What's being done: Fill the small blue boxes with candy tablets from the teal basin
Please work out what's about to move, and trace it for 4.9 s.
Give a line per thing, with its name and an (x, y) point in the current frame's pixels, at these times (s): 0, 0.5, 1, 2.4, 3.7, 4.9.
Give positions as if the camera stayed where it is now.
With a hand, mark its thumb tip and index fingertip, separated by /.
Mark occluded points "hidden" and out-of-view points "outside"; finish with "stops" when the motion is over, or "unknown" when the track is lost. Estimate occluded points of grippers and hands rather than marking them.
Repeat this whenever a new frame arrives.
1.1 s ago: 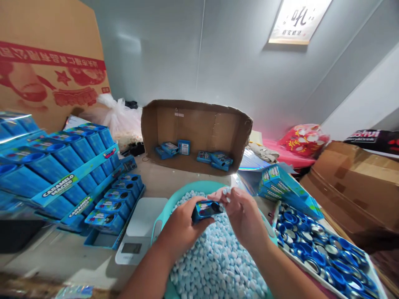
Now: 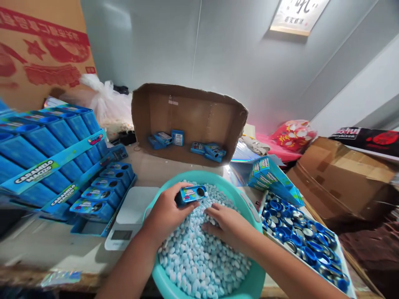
small blue candy box: (191, 195) (195, 199) (195, 200) (194, 194) (155, 179) (139, 198)
handful of candy tablets: (211, 219) (217, 182) (208, 185) hidden hidden hidden
left hand: (199, 202)/(194, 187) (201, 210)/(197, 193) (201, 210)/(197, 191) (201, 205)/(206, 198) (161, 185)/(145, 171) (3, 233)/outside
right hand: (203, 226)/(206, 222) (219, 168)/(214, 171) (211, 170)/(208, 175) (222, 170)/(197, 177) (188, 219)/(189, 205) (192, 212)/(185, 204)

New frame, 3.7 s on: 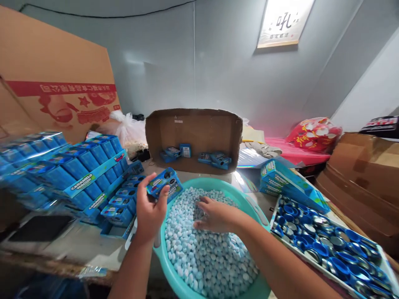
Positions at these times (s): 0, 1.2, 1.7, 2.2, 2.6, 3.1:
small blue candy box: (164, 185) (153, 204) stops
left hand: (166, 187)/(154, 177) (60, 231)/(35, 235) (71, 222)/(56, 229) (75, 221)/(65, 223) (45, 242)/(9, 261) (43, 247)/outside
right hand: (193, 220)/(194, 208) (197, 215)/(192, 208) (202, 226)/(201, 231) (192, 208)/(195, 211) (190, 206)/(192, 211) (155, 187)/(155, 191)

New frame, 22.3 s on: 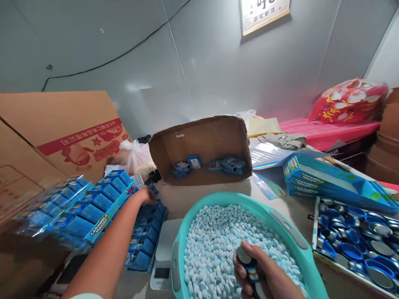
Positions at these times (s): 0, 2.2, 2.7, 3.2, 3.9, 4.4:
bunch of round blue and silver lids: (251, 269) hidden (241, 284) outside hidden hidden
left hand: (157, 198)/(153, 198) (157, 216)/(154, 206) (158, 212)/(156, 204) outside (173, 258)/(180, 255) (154, 230)/(152, 220)

